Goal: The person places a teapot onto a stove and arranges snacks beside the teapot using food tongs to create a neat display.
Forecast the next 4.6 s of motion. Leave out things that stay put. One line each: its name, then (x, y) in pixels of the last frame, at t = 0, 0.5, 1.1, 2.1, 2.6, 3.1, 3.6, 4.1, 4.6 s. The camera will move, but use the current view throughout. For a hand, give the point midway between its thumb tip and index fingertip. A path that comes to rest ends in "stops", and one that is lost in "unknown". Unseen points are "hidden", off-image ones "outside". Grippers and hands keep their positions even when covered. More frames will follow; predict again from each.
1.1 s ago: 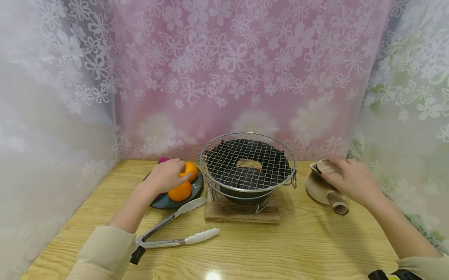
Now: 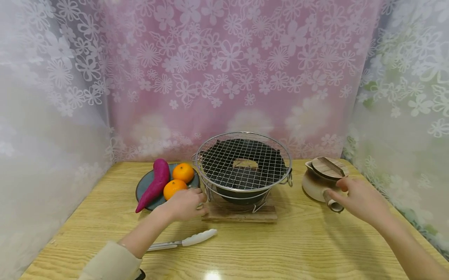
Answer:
left hand: (210, 208) (217, 216) stops
right hand: (333, 189) (332, 193) (330, 198) (332, 194) (334, 196) (336, 196) (338, 196) stops

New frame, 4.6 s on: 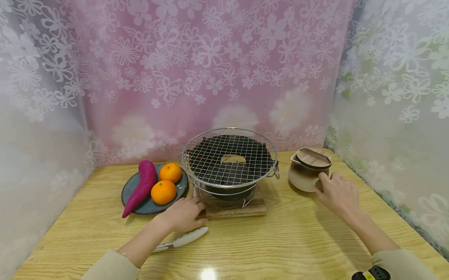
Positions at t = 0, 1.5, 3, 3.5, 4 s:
ceramic teapot with wooden lid: (309, 170) (311, 150) (303, 130) (300, 122) (293, 118)
right hand: (325, 185) (328, 166) (323, 144) (321, 138) (315, 133)

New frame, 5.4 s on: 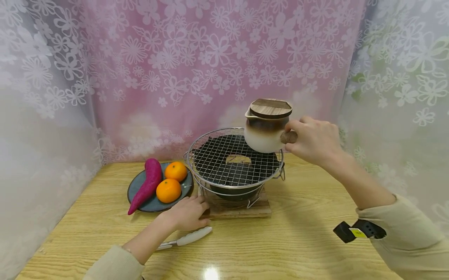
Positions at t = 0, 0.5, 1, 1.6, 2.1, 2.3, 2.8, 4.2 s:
ceramic teapot with wooden lid: (267, 126) (261, 129) (258, 130) stops
left hand: (214, 215) (214, 215) (214, 215) (214, 215) (214, 216) (214, 216) (214, 216) (193, 222)
right hand: (289, 139) (283, 141) (282, 141) (279, 139) (281, 141) (282, 142) (288, 146) (302, 184)

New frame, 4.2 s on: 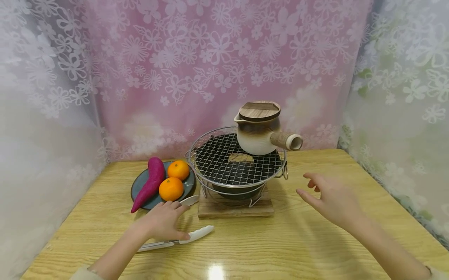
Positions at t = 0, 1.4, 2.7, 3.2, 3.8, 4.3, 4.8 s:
white-tipped metal food tongs: (167, 231) (163, 230) (157, 234) (153, 225) (145, 214) (135, 205) (135, 204)
left hand: (195, 221) (182, 227) (173, 232) (168, 222) (159, 211) (148, 205) (148, 203)
right hand: (304, 184) (266, 217) stops

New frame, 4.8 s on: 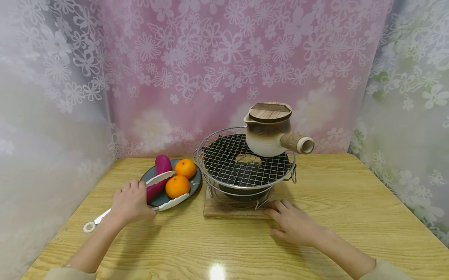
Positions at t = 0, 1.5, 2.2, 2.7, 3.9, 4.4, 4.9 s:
white-tipped metal food tongs: (143, 201) (136, 201) (131, 191) (128, 182) (159, 169) (179, 170) (198, 169)
orange: (177, 187) (173, 183) (176, 170) (176, 160) (212, 151) (231, 156) (248, 159)
left hand: (155, 200) (149, 200) (147, 189) (146, 180) (177, 166) (194, 168) (211, 168)

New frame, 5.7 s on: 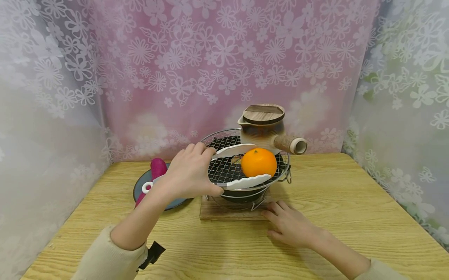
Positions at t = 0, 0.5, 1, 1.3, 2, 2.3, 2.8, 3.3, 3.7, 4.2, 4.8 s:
white-tipped metal food tongs: (209, 173) (214, 173) (215, 173) (214, 175) (199, 175) (187, 173) (166, 166) (150, 162) (140, 164) (139, 173) (147, 182)
left hand: (223, 171) (227, 172) (228, 174) (226, 174) (215, 171) (204, 170) (184, 162) (164, 158) (153, 160) (151, 174) (159, 181)

